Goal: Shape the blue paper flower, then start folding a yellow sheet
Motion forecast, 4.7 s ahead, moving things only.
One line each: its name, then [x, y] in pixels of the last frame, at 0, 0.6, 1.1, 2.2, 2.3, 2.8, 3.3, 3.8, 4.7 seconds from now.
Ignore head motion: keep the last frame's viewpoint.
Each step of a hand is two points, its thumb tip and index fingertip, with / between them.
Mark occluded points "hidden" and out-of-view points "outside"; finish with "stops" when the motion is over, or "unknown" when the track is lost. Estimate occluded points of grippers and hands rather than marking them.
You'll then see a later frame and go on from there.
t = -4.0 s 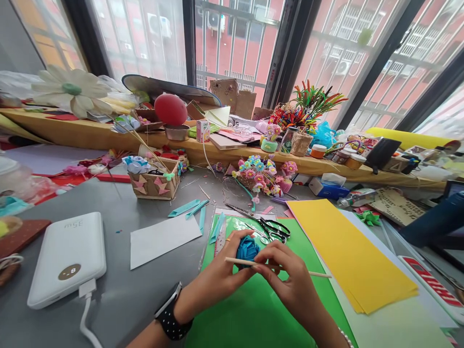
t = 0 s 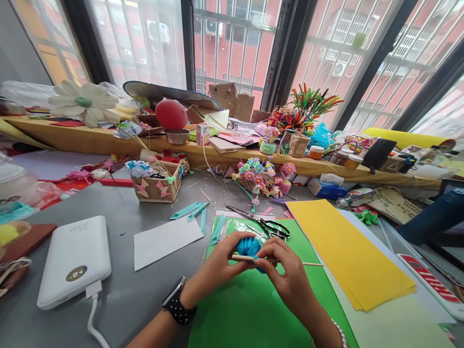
thin wooden stick: [276, 261] [277, 258] [280, 268] [286, 274] [285, 274] [280, 270] [286, 278] stops
left hand: [256, 263]/[256, 238] [257, 260]/[258, 237] [259, 266]/[260, 240] [259, 270]/[262, 241] [258, 269]/[261, 241] [255, 268]/[261, 242] [254, 265]/[258, 240] [258, 272]/[261, 245] [257, 267]/[251, 226]
right hand: [258, 259]/[258, 264] [265, 256]/[260, 259] [267, 265]/[262, 266] [266, 272]/[257, 261] [265, 272]/[255, 262] [265, 270]/[257, 267] [260, 267]/[268, 257] [262, 267]/[262, 269] [256, 269]/[260, 267]

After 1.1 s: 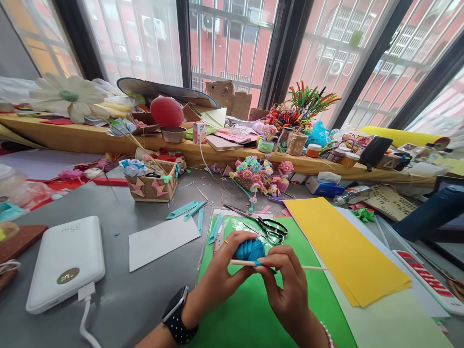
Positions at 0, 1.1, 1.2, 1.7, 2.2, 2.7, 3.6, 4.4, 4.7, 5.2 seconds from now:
thin wooden stick: [277, 266] [283, 272] [282, 272] [277, 268] [283, 276] [286, 279] [286, 277] [280, 288] [289, 270] [286, 259]
left hand: [256, 264]/[258, 238] [256, 269]/[259, 239] [255, 267]/[259, 239] [252, 266]/[258, 240] [251, 264]/[255, 238] [255, 270]/[258, 243] [254, 265]/[249, 225] [244, 273]/[256, 240] [252, 269]/[251, 228] [250, 275]/[253, 232]
right hand: [264, 263]/[260, 264] [263, 270]/[254, 259] [262, 270]/[252, 261] [262, 269]/[254, 265] [257, 266]/[265, 255] [259, 265]/[259, 268] [253, 268]/[257, 265] [256, 272]/[252, 273] [257, 273]/[268, 243] [261, 266]/[259, 238]

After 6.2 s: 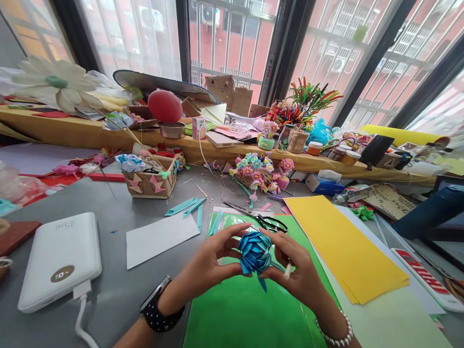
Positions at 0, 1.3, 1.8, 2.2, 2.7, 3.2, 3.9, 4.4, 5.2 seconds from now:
left hand: [248, 270]/[252, 228] [248, 258]/[253, 233] [247, 257]/[252, 234] [247, 256]/[252, 233] [250, 265]/[253, 226] [247, 259]/[253, 231] [245, 242]/[247, 239] [239, 235]/[239, 249] [243, 233]/[242, 246]
right hand: [259, 272]/[259, 232] [259, 262]/[261, 235] [261, 259]/[260, 235] [261, 259]/[261, 238] [258, 261]/[262, 228] [259, 260]/[261, 237] [259, 259]/[263, 232] [258, 264]/[260, 234] [257, 260]/[261, 232]

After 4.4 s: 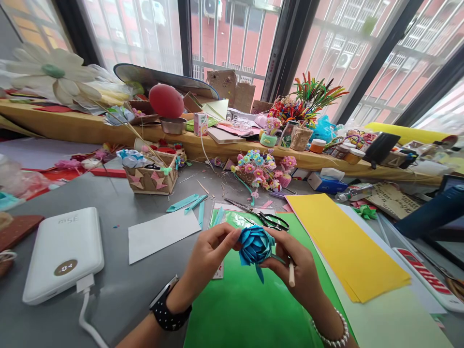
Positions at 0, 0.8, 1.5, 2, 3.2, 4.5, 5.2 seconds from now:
blue paper flower: [256, 246] [256, 244] [256, 253] [242, 237] [247, 239] [252, 247] [250, 257]
left hand: [240, 232]/[241, 246] [244, 230]/[244, 243] [259, 261]/[257, 247] [240, 223]/[243, 229] [252, 238]/[247, 247] [249, 252]/[257, 244] [246, 258]/[255, 258]
right hand: [259, 262]/[262, 232] [259, 257]/[262, 230] [269, 250]/[261, 242] [266, 261]/[264, 241] [268, 252]/[260, 243] [266, 252]/[256, 241] [265, 255]/[258, 248]

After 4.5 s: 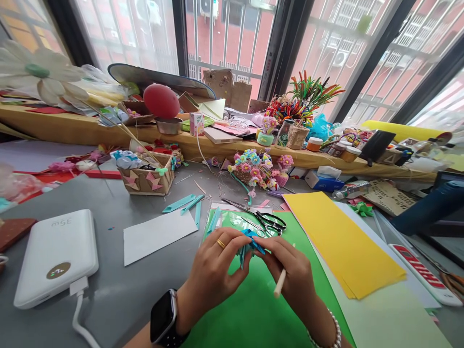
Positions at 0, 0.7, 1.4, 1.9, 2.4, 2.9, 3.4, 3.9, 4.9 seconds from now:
blue paper flower: [248, 246] [246, 256] [244, 268] [247, 288] [247, 290] [247, 290] [246, 288] [247, 278] [247, 271]
thin wooden stick: [284, 272] [285, 273] [281, 269] [279, 278] [280, 282] [281, 280] [280, 281] [280, 277] [281, 275]
left hand: [245, 251]/[253, 243] [242, 258]/[251, 257] [246, 260]/[248, 260] [250, 270]/[249, 268] [251, 264]/[246, 264] [251, 265]/[249, 265] [252, 264]/[249, 265] [250, 257]/[247, 260] [249, 251]/[245, 255]
right hand: [262, 252]/[252, 241] [261, 254]/[254, 247] [253, 258]/[254, 262] [253, 269]/[257, 271] [254, 266]/[257, 266] [256, 265]/[258, 267] [255, 265]/[259, 267] [256, 258]/[257, 260] [259, 255]/[255, 254]

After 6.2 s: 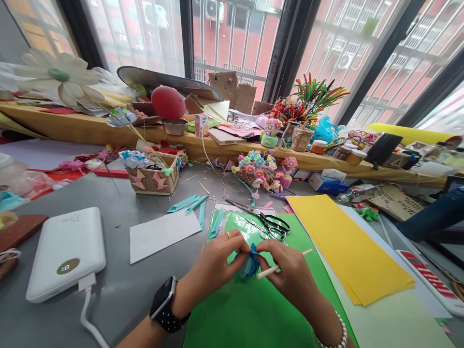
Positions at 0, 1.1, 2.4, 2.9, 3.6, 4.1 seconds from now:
blue paper flower: [249, 263] [247, 259] [246, 260] [246, 261] [248, 270] [246, 280]
thin wooden stick: [284, 265] [285, 262] [282, 264] [282, 264] [286, 272] [283, 278]
left hand: [245, 252]/[248, 258] [257, 269]/[256, 248] [260, 269]/[255, 256] [259, 271]/[255, 259] [242, 227]/[254, 246] [255, 256]/[251, 258]
right hand: [261, 255]/[255, 255] [263, 252]/[255, 249] [262, 255]/[251, 248] [265, 260]/[253, 254] [265, 258]/[254, 256] [259, 263]/[247, 260]

